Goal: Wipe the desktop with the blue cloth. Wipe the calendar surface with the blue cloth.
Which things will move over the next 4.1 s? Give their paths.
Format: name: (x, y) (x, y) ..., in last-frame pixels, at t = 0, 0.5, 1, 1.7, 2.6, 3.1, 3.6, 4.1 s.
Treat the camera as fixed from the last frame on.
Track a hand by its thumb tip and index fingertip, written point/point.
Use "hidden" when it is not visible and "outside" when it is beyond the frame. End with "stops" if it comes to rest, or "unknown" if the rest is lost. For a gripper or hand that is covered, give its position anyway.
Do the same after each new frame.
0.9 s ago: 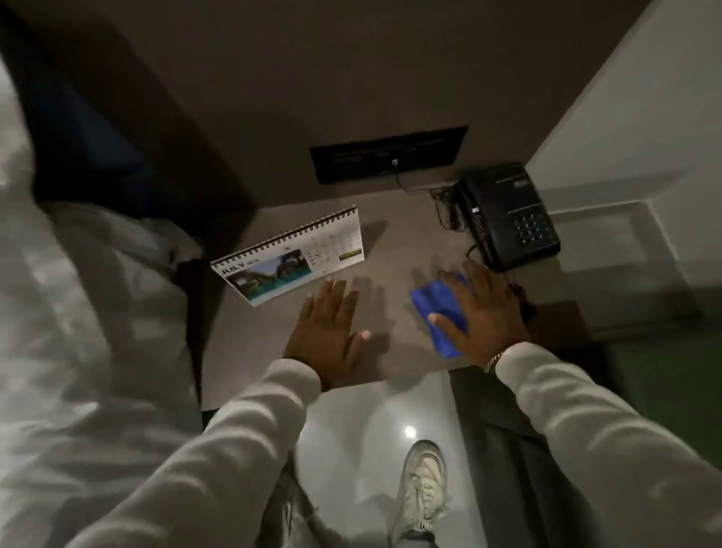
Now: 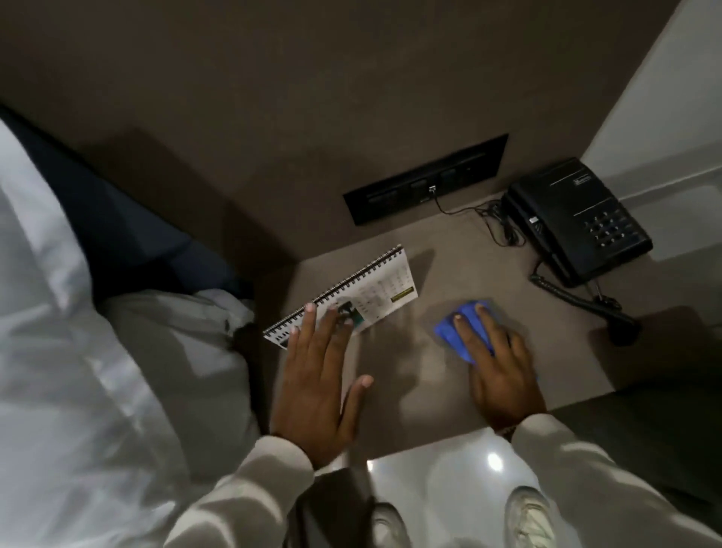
blue cloth: (466, 330) (362, 315) (358, 311) (351, 322) (384, 278) (381, 286) (358, 306) (324, 330)
left hand: (368, 373)/(350, 320) (324, 335)/(327, 266) (325, 345)/(335, 270) (326, 346)/(336, 269) (325, 351)/(341, 275) stops
right hand: (477, 357)/(463, 321) (350, 323)/(375, 293) (337, 316)/(369, 295) (324, 333)/(360, 310) (372, 277)/(412, 259) (369, 285)/(422, 276) (343, 305)/(401, 294) (311, 335)/(359, 317)

